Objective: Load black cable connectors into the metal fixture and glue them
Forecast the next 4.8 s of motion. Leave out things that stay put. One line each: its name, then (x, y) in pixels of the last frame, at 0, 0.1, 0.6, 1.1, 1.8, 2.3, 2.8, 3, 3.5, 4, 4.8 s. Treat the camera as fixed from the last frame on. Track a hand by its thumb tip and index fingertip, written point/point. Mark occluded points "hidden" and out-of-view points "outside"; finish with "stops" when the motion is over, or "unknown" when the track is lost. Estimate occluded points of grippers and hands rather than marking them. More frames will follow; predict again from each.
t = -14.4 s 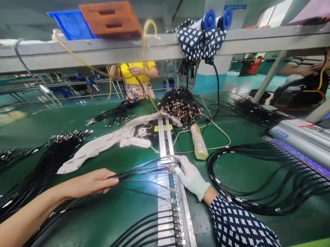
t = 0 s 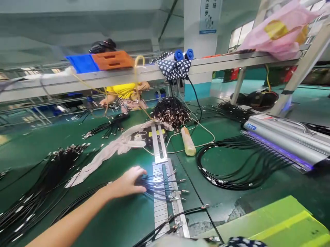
bundle of black cables: (129, 187) (127, 184) (118, 180) (127, 180) stops
black cable with connector: hidden hidden (144, 181) (145, 178) (147, 174) (149, 175) (146, 177) (133, 180) stops
black cable with connector: hidden hidden hidden hidden (150, 214) (150, 214) (150, 214) (150, 214) (147, 203) (151, 186) (152, 185)
left hand: (144, 187)/(146, 178) (144, 182)/(145, 177) (132, 185)/(129, 193) unknown
right hand: (151, 223)/(148, 218) (158, 205)/(154, 203) (169, 161)/(166, 161) (179, 162)/(177, 160) (178, 166)/(175, 162) (178, 166)/(174, 162) (177, 169)/(173, 165) (172, 192)/(166, 185) (173, 195)/(169, 198) (177, 175)/(175, 179) (177, 174)/(174, 175)

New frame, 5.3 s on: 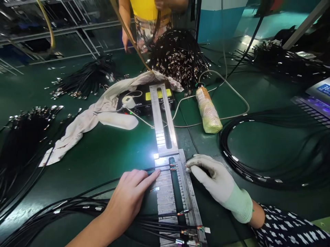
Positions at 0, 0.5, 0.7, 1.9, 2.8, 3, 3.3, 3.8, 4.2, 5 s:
black cable with connector: (147, 191) (148, 183) (152, 179) (156, 174) (159, 174) (158, 173) (158, 178) (154, 176) stops
left hand: (143, 186)/(159, 173) (146, 188)/(154, 183) (151, 182)/(164, 176) (157, 182)/(167, 176) (156, 181)/(168, 176) (154, 185)/(167, 176) (151, 186)/(159, 175) (138, 187)/(153, 177) stops

